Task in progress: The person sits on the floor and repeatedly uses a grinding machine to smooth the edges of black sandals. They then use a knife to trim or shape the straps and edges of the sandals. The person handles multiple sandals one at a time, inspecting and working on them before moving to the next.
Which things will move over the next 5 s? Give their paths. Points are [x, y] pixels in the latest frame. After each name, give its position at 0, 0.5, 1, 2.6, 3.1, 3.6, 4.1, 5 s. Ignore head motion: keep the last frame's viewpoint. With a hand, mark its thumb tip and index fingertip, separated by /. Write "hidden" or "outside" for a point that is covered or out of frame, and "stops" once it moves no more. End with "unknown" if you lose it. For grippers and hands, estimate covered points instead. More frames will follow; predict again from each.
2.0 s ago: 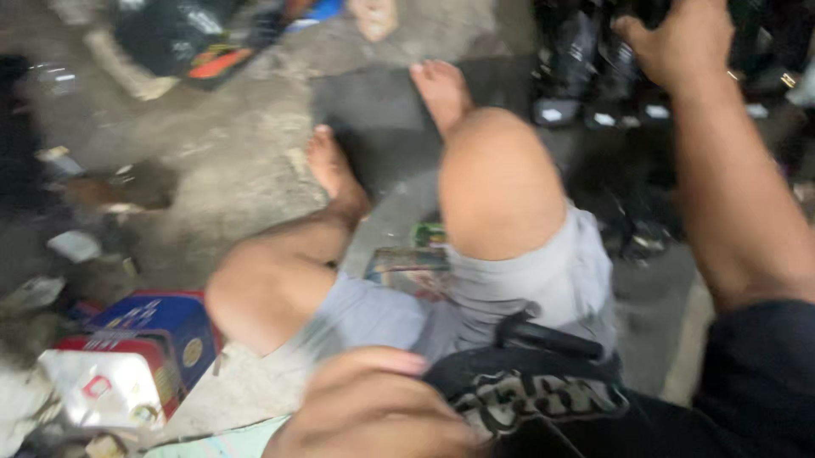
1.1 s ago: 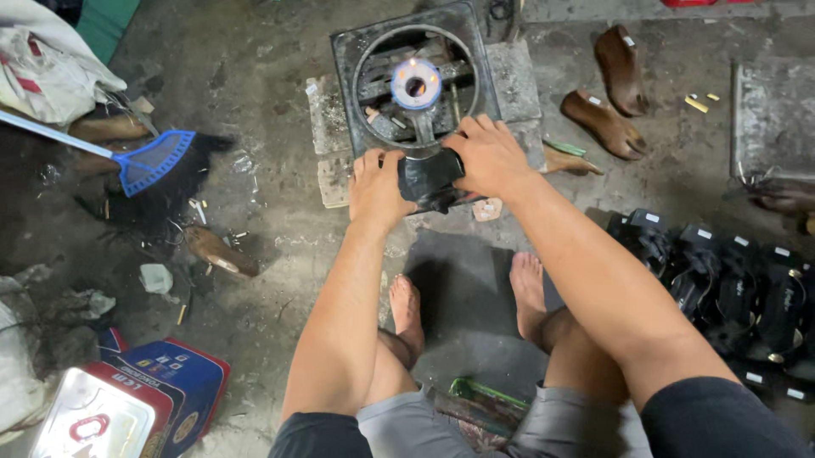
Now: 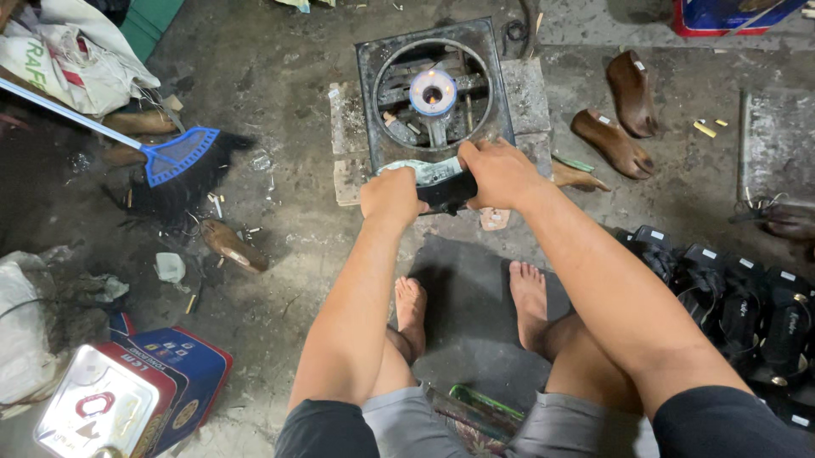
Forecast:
black rubber sandal sole: [446, 191] [445, 149] [465, 90] [426, 111] [496, 347] [548, 391] [621, 397] [621, 397]
left hand: [424, 210]/[407, 189] [430, 163]/[400, 115] [437, 170]/[400, 124] [413, 141]/[390, 134] [480, 319]/[488, 313] [538, 375]/[530, 351] [620, 421]/[711, 335] [567, 244]/[528, 198]
right hand: [470, 205]/[466, 162] [476, 170]/[487, 153] [479, 120]/[498, 105] unknown

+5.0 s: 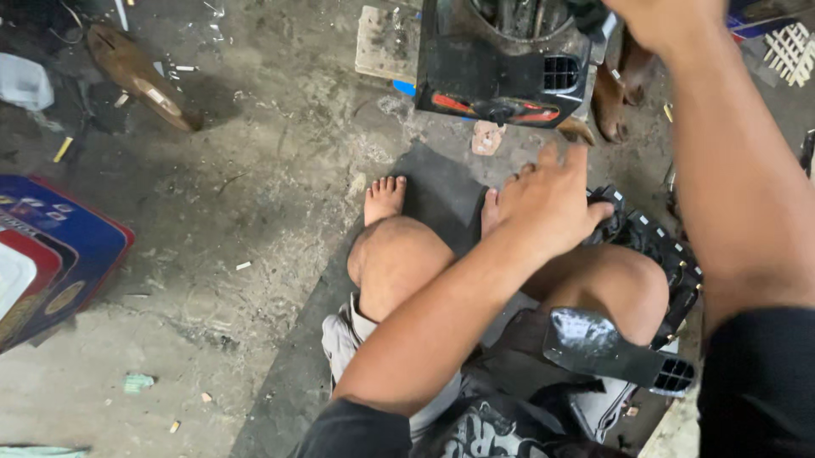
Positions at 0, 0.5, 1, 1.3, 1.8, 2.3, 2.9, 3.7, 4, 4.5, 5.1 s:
black rubber sandal sole: [618, 352] [618, 352] [618, 352] [618, 352] [599, 338] [579, 386] outside outside outside [539, 429] [592, 414]
black strappy sandal: hidden hidden hidden [578, 130] [568, 376] [527, 416] [531, 429] [517, 419] [520, 420] [536, 393] [565, 376]
left hand: [605, 211]/[573, 150] [599, 205]/[570, 159] [589, 207]/[556, 151] [557, 121]/[491, 56] [563, 340]/[566, 272] [515, 394]/[506, 339] [507, 432]/[534, 380] outside/[544, 393] outside/[547, 397] [489, 398]/[483, 351] [549, 449]/[511, 348]

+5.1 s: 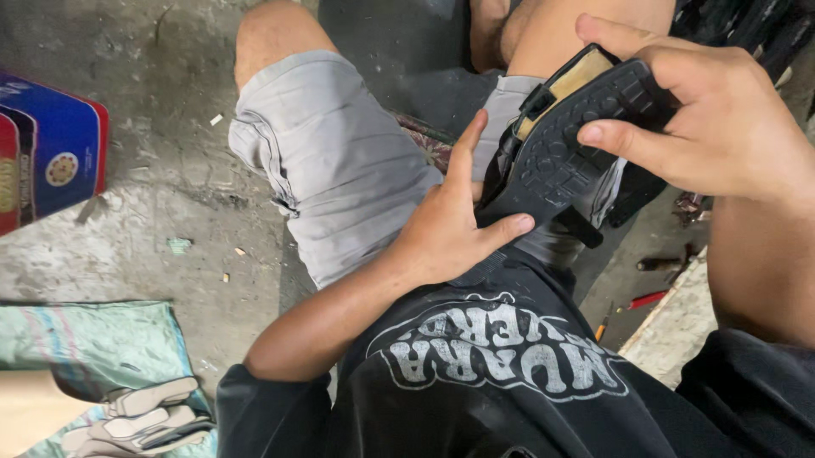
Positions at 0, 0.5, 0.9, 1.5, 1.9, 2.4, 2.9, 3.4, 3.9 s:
black rubber sandal sole: [567, 153] [558, 149] [583, 128] [551, 191] [555, 180] [537, 177] [568, 98] [560, 127] [519, 119]
black strappy sandal: [541, 121] [531, 109] [570, 81] [547, 165] [562, 147] [548, 138] [545, 145] [562, 139] [521, 130]
left hand: [526, 223]/[472, 108] [525, 201]/[489, 95] [525, 167]/[520, 81] [542, 195]/[560, 121] [536, 169]/[548, 124] [522, 146]/[528, 117] [403, 29]/outside [575, 154]/[606, 114] [574, 152]/[590, 130]
right hand: [587, 133]/[610, 93] [588, 135]/[628, 98] [583, 115]/[645, 76] [587, 174]/[598, 156] [577, 171]/[610, 143] [582, 165]/[593, 145] [595, 193]/[661, 130] [593, 158]/[622, 124] [582, 156]/[604, 140]

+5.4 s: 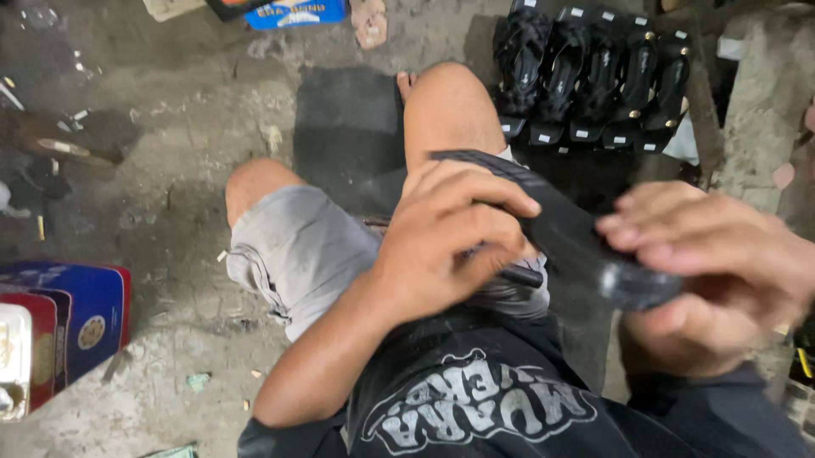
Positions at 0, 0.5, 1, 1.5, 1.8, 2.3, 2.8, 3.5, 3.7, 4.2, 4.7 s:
black rubber sandal sole: [560, 223] [504, 225] [458, 209] [444, 203] [445, 199] [438, 205] hidden hidden hidden hidden hidden
black strappy sandal: [554, 242] [498, 243] [466, 224] [448, 223] [446, 221] [445, 228] [405, 162] [413, 216] [416, 220] [389, 192] outside
left hand: [537, 256]/[518, 233] [489, 329]/[464, 272] [425, 276]/[382, 243] [446, 251]/[415, 223] [432, 258]/[416, 233] [375, 289]/[378, 227] [334, 216]/[315, 187] [374, 205]/[386, 190] [378, 206]/[395, 201] [303, 167]/[314, 141] [373, 88]/[365, 84]
right hand: [628, 310]/[635, 235] [511, 338]/[502, 272] [471, 240]/[472, 189] [447, 236]/[449, 217] [444, 254]/[448, 237] [457, 226]/[463, 208] [484, 244]/[493, 224] [465, 228]/[456, 213] [474, 226]/[464, 217] [503, 210]/[484, 194] outside

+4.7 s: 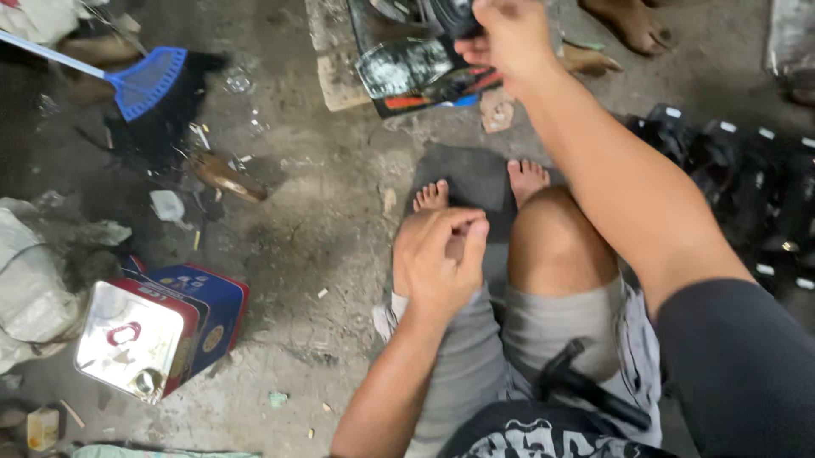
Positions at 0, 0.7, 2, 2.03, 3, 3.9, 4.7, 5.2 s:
black rubber sandal sole: hidden [479, 266] [507, 358] [507, 357] [503, 352] [499, 363] [503, 337] [513, 343]
black strappy sandal: [456, 15] [460, 261] [489, 354] [490, 354] [486, 351] [484, 353] [485, 336] [495, 344]
black-handled cobbler's hammer: [592, 393] [580, 346] [619, 409] [621, 415] [598, 389] [602, 364] [610, 353] [624, 374]
left hand: [482, 221]/[475, 217] [464, 243]/[397, 167] [503, 413]/[483, 301] [504, 413]/[484, 301] [496, 375]/[487, 302] [496, 364]/[480, 284] [501, 351]/[485, 283] [509, 362]/[509, 311]
right hand: outside/[468, 6] [556, 357]/[549, 316] [546, 426]/[542, 410] [546, 426]/[541, 410] [532, 389]/[534, 373] [536, 372]/[534, 354] [542, 362]/[548, 342] [550, 378]/[554, 363]

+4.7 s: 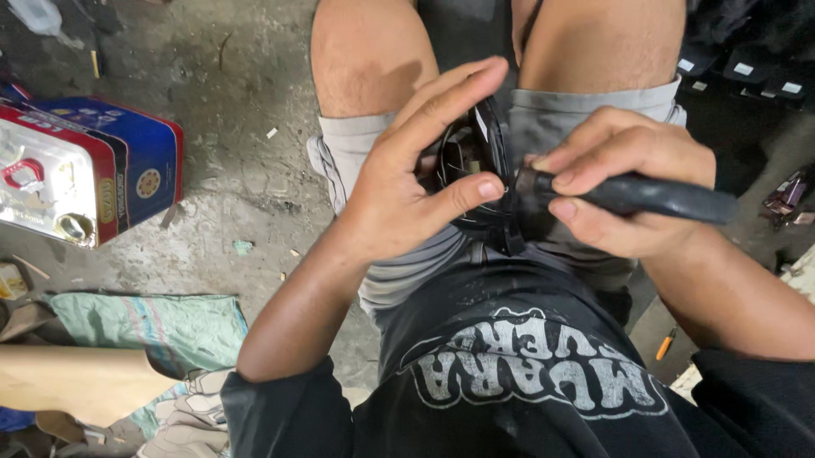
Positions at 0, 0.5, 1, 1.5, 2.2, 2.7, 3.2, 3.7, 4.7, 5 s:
black rubber sandal sole: [506, 172] [518, 180] [526, 191] [558, 197] [512, 247] [509, 257] [512, 260] [521, 242] [500, 197] [485, 199]
black strappy sandal: [480, 172] [493, 184] [499, 191] [522, 197] [492, 241] [493, 253] [493, 256] [500, 237] [487, 207] [472, 212]
black-handled cobbler's hammer: [630, 196] [646, 220] [674, 233] [722, 271] [615, 286] [611, 287] [619, 279] [615, 262] [621, 268] [609, 268]
left hand: [500, 192]/[485, 90] [511, 207]/[516, 135] [523, 219]/[532, 169] [549, 264]/[553, 141] [516, 295]/[542, 212] [518, 295]/[544, 235] [514, 294]/[540, 229] [540, 286]/[529, 171] [509, 280]/[489, 174] [499, 277]/[485, 189]
right hand: [553, 205]/[564, 179] [563, 224]/[572, 204] [586, 244]/[590, 223] [630, 275]/[639, 258] [562, 299]/[566, 287] [557, 291]/[562, 279] [558, 292]/[558, 277] [539, 294]/[538, 233] [553, 292]/[551, 275] [547, 285]/[550, 268]

